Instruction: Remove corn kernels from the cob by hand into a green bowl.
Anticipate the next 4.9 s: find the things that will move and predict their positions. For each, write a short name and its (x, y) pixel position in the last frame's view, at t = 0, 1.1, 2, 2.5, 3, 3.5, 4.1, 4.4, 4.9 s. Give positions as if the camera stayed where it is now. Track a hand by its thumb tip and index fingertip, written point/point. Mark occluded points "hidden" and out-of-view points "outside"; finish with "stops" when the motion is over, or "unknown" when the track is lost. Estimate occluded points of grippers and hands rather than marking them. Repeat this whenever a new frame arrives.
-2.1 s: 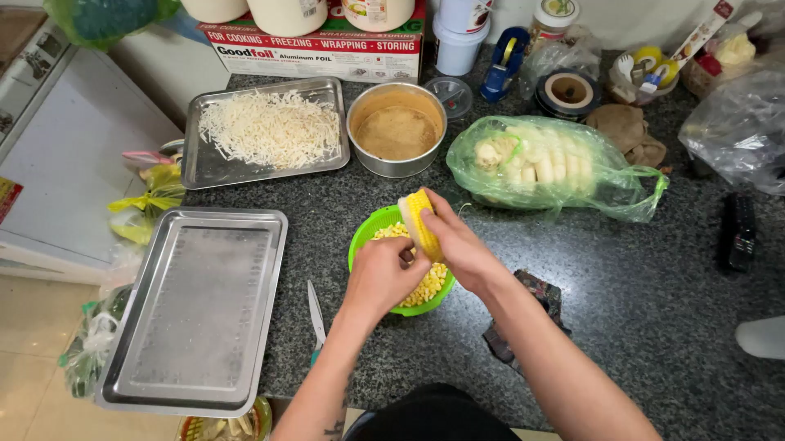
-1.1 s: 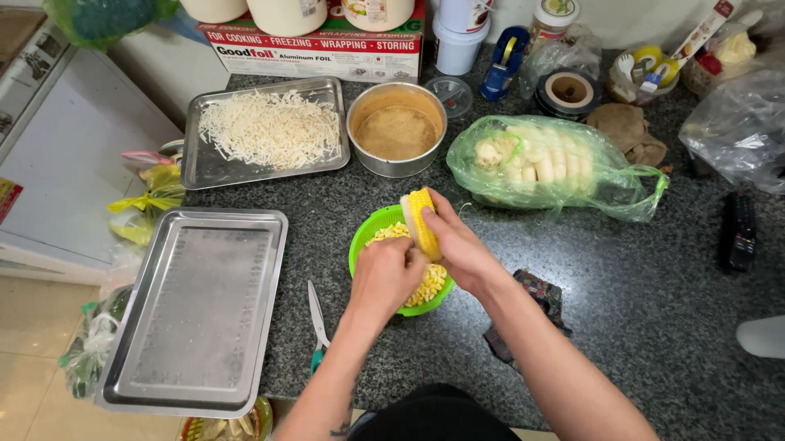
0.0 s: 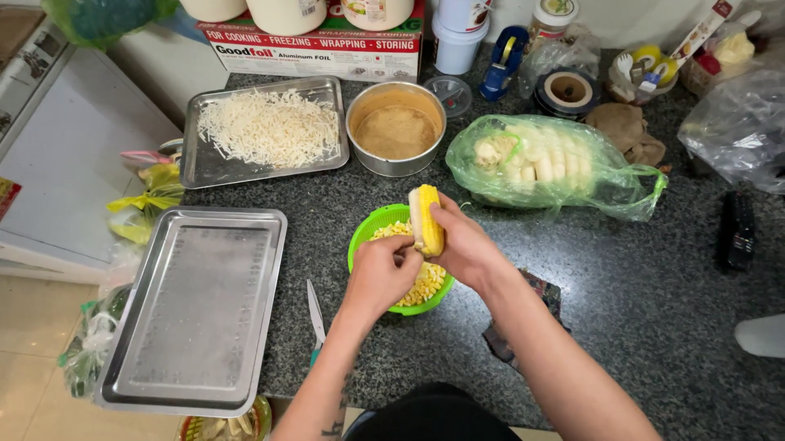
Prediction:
yellow corn cob: (426, 220) (422, 220) (425, 221) (435, 234) (495, 230) (511, 229) (537, 231) (537, 230) (531, 232)
left hand: (416, 256)/(419, 249) (407, 251)/(409, 248) (406, 252)/(408, 243) (391, 263)/(400, 253) (453, 278)/(459, 257) (460, 241)/(465, 236) (526, 218)/(526, 210) (520, 226)/(518, 224) (512, 225)/(517, 218)
right hand: (434, 201)/(436, 188) (430, 204)/(435, 189) (436, 205)/(439, 195) (444, 219)/(435, 211) (503, 214)/(493, 206) (522, 217)/(504, 207) (539, 214)/(524, 201) (536, 231)/(519, 217) (538, 217)/(521, 214)

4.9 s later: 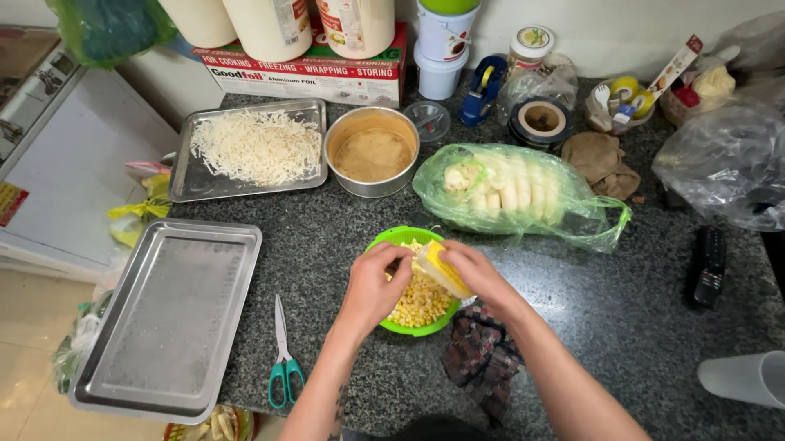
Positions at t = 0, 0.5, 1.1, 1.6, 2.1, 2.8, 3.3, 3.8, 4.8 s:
right hand: (446, 255)/(440, 250) (434, 256)/(427, 248) (432, 255)/(427, 250) (438, 248)/(429, 238) (428, 255)/(426, 248) (429, 254)/(416, 272) (429, 252)/(416, 262) (427, 259)/(421, 237) (429, 254)/(423, 239)

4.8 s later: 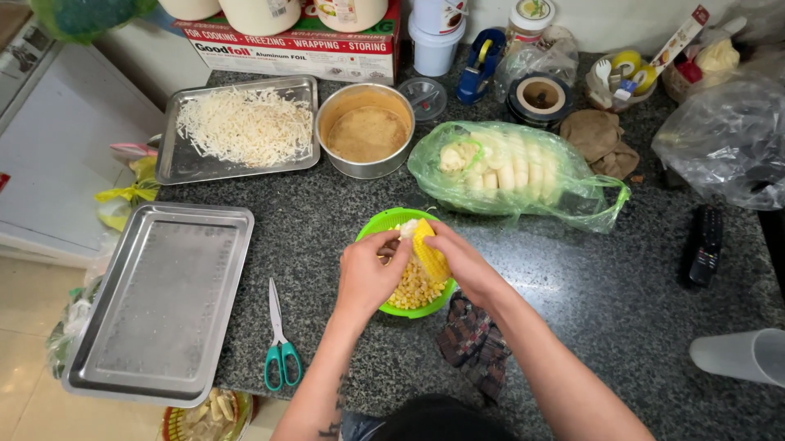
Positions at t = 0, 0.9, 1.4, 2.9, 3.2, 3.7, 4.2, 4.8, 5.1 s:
yellow corn cob: (428, 250) (425, 248) (420, 248) (418, 246) (418, 246) (418, 244) (414, 246) (418, 241) (411, 242)
left hand: (408, 245)/(397, 237) (407, 247)/(398, 240) (394, 246)/(396, 239) (392, 251)/(395, 244) (406, 251)/(398, 249) (398, 247)/(396, 241) (391, 249)/(393, 244) (402, 249)/(397, 242) (402, 252)/(397, 254)
right hand: (427, 237)/(421, 221) (421, 235)/(418, 220) (417, 232)/(413, 218) (419, 228)/(412, 214) (414, 229)/(410, 217) (419, 224)/(412, 212) (415, 229)/(409, 216) (421, 222)/(414, 209) (413, 230)/(410, 215)

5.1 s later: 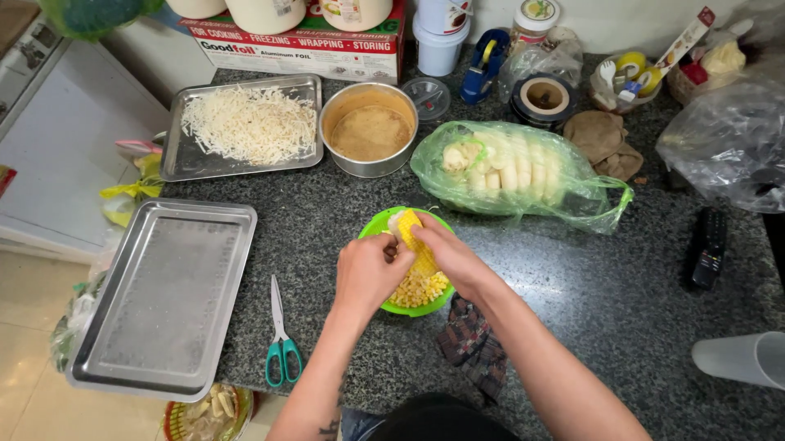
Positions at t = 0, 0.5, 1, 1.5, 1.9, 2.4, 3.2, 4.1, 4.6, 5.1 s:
right hand: (416, 228)/(413, 214) (420, 216)/(415, 206) (420, 220)/(411, 207) (418, 216)/(413, 205) (422, 214)/(416, 202) (418, 217)/(410, 205) (414, 219)/(409, 207) (416, 215)/(408, 204) (423, 208)/(416, 199) (420, 214)/(412, 205)

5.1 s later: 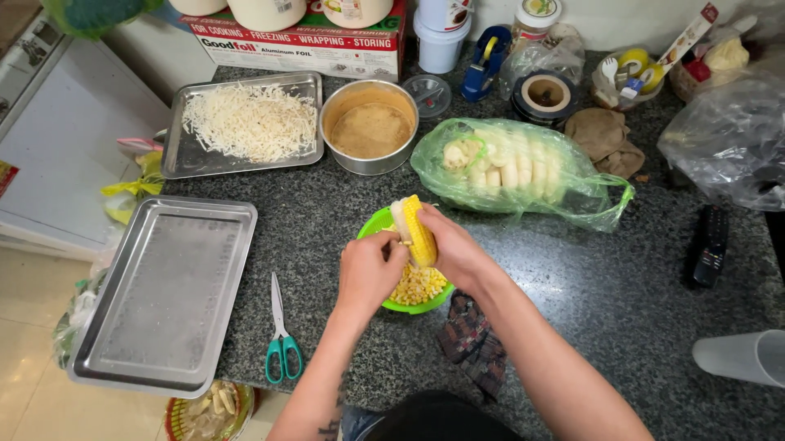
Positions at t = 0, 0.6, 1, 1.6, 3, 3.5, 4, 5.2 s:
left hand: (398, 248)/(401, 245) (415, 245)/(405, 240) (400, 249)/(404, 242) (405, 250)/(401, 256) (414, 253)/(403, 248) (405, 252)/(408, 241) (410, 256)/(406, 249) (423, 256)/(411, 241)
right hand: (421, 212)/(413, 203) (425, 205)/(417, 195) (423, 207)/(417, 197) (422, 209)/(414, 200) (425, 204)/(420, 196) (429, 203)/(418, 200) (424, 206)/(421, 198) (438, 201)/(425, 201)

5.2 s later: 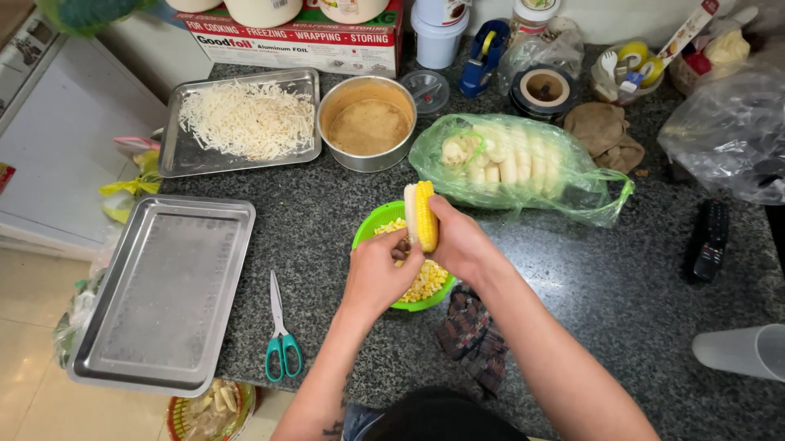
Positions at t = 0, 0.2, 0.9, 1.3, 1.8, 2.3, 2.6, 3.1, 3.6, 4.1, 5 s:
yellow corn cob: (421, 217) (417, 217) (424, 215) (421, 213) (423, 213) (421, 232) (420, 237) stops
left hand: (421, 251)/(409, 237) (418, 252)/(409, 241) (416, 249)/(408, 230) (416, 247)/(404, 227) (402, 248)/(405, 226) (390, 224)/(397, 221) (406, 227)/(405, 219) (395, 228)/(400, 225) (391, 233)/(395, 230) (386, 230)/(393, 224) (400, 234)/(402, 230)
right hand: (436, 196)/(423, 196) (430, 199)/(424, 190) (441, 196)/(418, 206) (438, 197)/(419, 199) (439, 195)/(416, 198) (432, 210)/(426, 200) (419, 225)/(409, 206) (421, 228)/(412, 218) (414, 230)/(405, 214) (422, 225)/(411, 218) (424, 224)/(409, 219)

